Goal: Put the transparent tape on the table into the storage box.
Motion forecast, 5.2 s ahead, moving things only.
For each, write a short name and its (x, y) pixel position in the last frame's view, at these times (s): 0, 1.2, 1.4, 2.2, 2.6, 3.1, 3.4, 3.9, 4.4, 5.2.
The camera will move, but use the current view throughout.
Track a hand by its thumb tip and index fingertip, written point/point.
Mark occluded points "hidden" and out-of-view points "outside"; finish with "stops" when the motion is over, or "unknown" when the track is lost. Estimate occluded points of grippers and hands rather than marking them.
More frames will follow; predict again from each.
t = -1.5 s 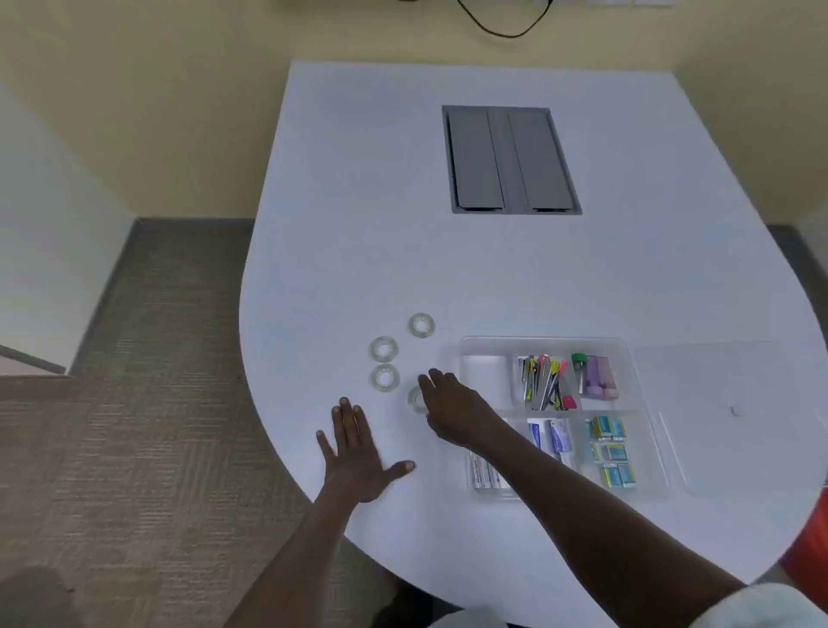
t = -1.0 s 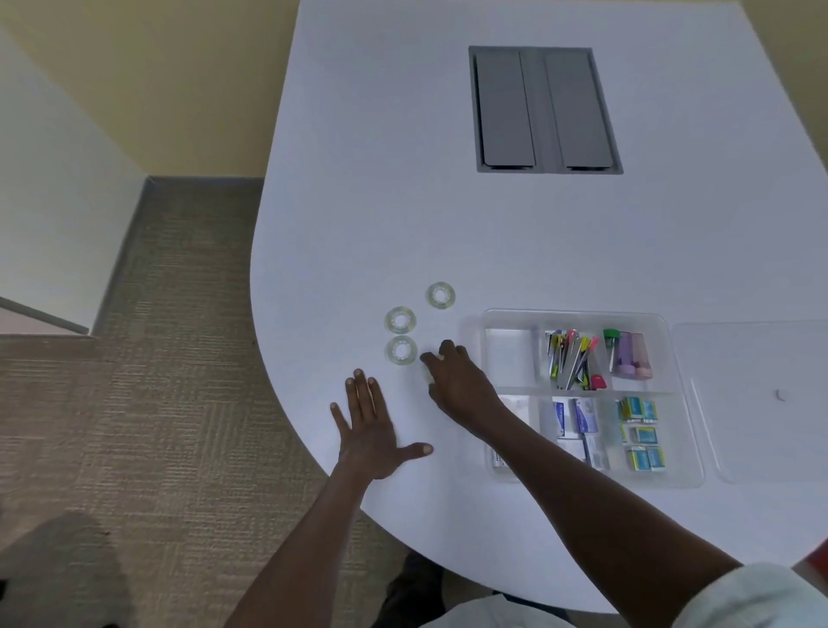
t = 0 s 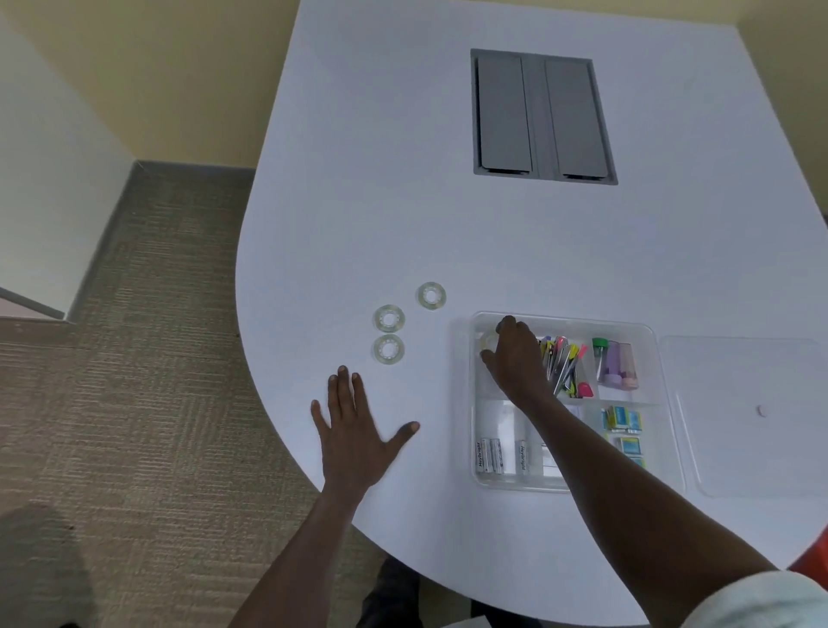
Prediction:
transparent tape roll: (388, 348) (388, 348) (389, 349) (467, 335) (500, 368) (493, 375) (486, 376) stops
left hand: (416, 421)/(353, 378) (410, 412)/(351, 374) (408, 411)/(351, 373) stops
right hand: (488, 358)/(502, 337) (386, 371)/(408, 339) (376, 367)/(405, 344) (456, 353)/(476, 331) (491, 379)/(514, 371) (506, 370)/(513, 364) (514, 365)/(513, 363) (514, 364)/(507, 362) (448, 329)/(448, 328) (402, 344)/(395, 322)

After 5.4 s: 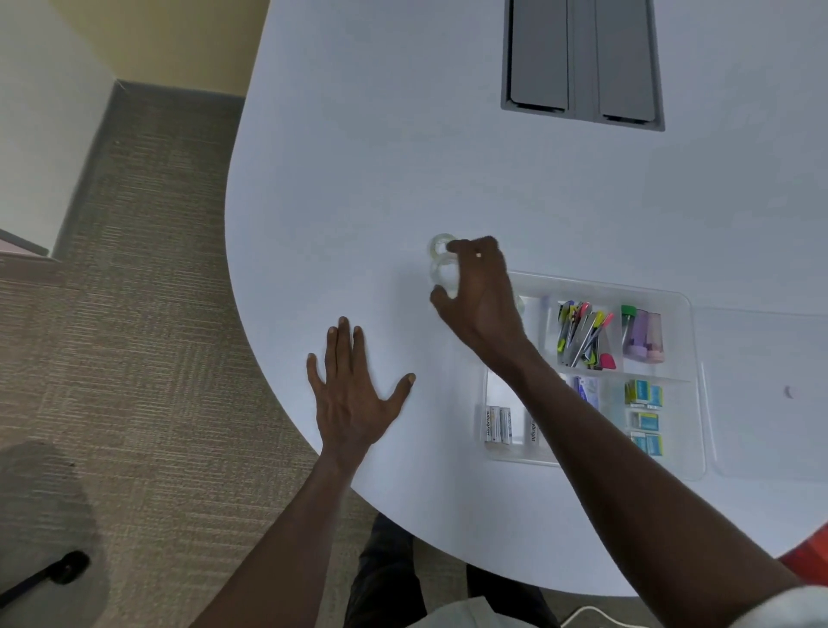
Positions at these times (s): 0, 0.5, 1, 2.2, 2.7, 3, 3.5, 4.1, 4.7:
transparent tape roll: (448, 273) (524, 307) (510, 305) stops
transparent tape roll: (442, 246) (442, 246) (442, 246) (442, 246) (442, 246) (444, 249) (430, 265) (531, 278) (508, 340)
right hand: (445, 289)/(454, 250) (514, 319)/(536, 290) (502, 316)/(525, 289) (494, 320)/(523, 289) (502, 271)/(511, 248) (462, 268)/(448, 231) (444, 270)/(428, 256) (515, 289)/(544, 259) (495, 343)/(528, 335)

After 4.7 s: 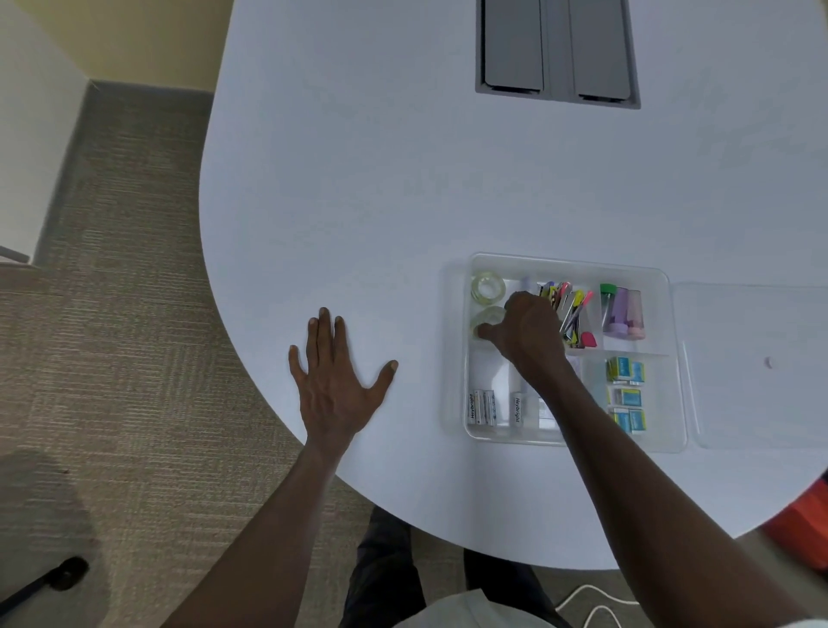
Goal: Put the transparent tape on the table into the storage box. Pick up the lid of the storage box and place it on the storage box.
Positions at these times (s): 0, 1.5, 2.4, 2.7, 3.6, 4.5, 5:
clear plastic lid with red dot: (762, 365) (762, 365) (762, 365) (762, 365) (772, 367) (827, 353) (823, 206)
left hand: (391, 360)/(334, 321) (391, 361)/(335, 323) (516, 332)/(457, 276) (611, 345)/(559, 284) (651, 349)/(594, 292) (654, 332)/(608, 277) (678, 290)/(641, 254)
right hand: (476, 326)/(509, 317) (484, 320)/(512, 318) (620, 334)/(618, 351) (713, 356)/(706, 364) (732, 396)/(720, 408) (824, 379)/outside outside

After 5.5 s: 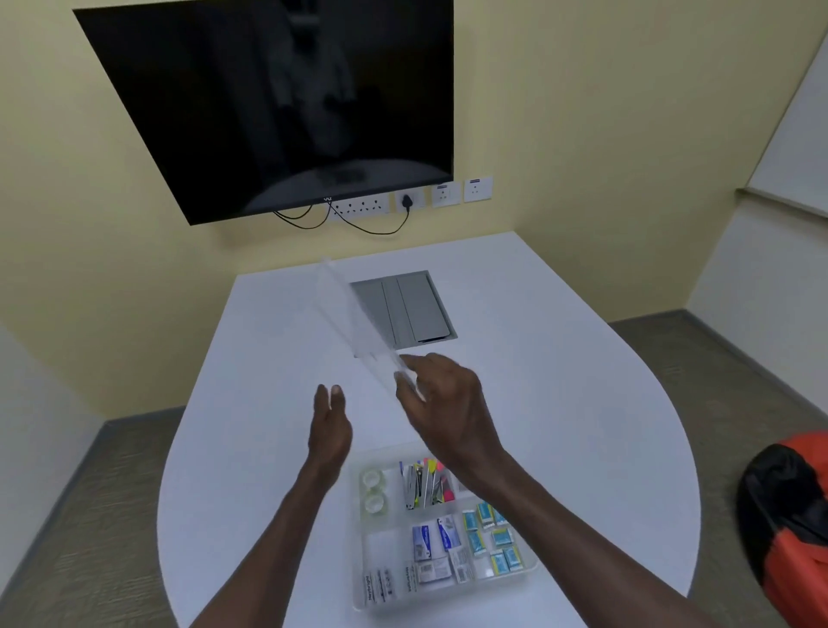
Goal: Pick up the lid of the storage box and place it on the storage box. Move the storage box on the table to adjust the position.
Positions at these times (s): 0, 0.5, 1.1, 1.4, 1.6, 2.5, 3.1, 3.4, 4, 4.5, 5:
clear plastic lid with red dot: (360, 329) (385, 382) (423, 473) (426, 495) (427, 500) (433, 511) stops
left hand: (336, 389)/(323, 383) (312, 437)/(313, 424) (343, 518)/(350, 515) (349, 535)/(344, 525) (351, 546)/(343, 535) (344, 571)/(342, 550) (405, 592)/(356, 578) (406, 600)/(348, 569) (414, 597)/(357, 508) (415, 600)/(355, 505) (396, 578)/(354, 477)
right hand: (406, 371)/(402, 366) (459, 367)/(465, 387) (500, 460)/(508, 458) (505, 478)/(515, 483) (507, 483)/(515, 489) (513, 507)/(519, 497) (497, 584)/(522, 529) (494, 578)/(532, 505) (495, 590)/(505, 498) (493, 587)/(498, 492) (473, 526)/(487, 445)

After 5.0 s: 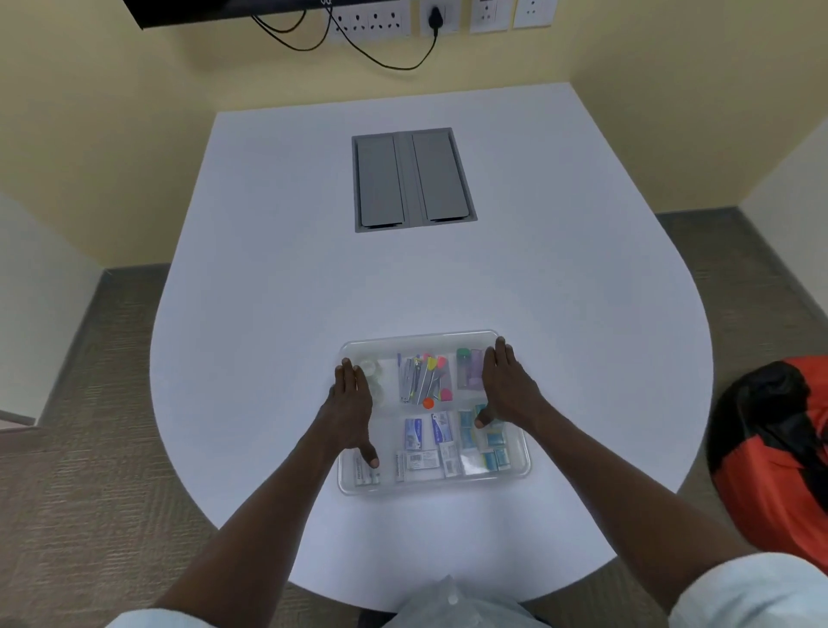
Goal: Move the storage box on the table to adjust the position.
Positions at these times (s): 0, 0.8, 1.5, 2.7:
left hand: (386, 466)/(349, 367) (363, 404)/(373, 337) (370, 428)/(356, 341) (404, 494)/(328, 426)
right hand: (470, 429)/(496, 350) (479, 429)/(451, 336) (476, 413)/(473, 330) (463, 488)/(505, 397)

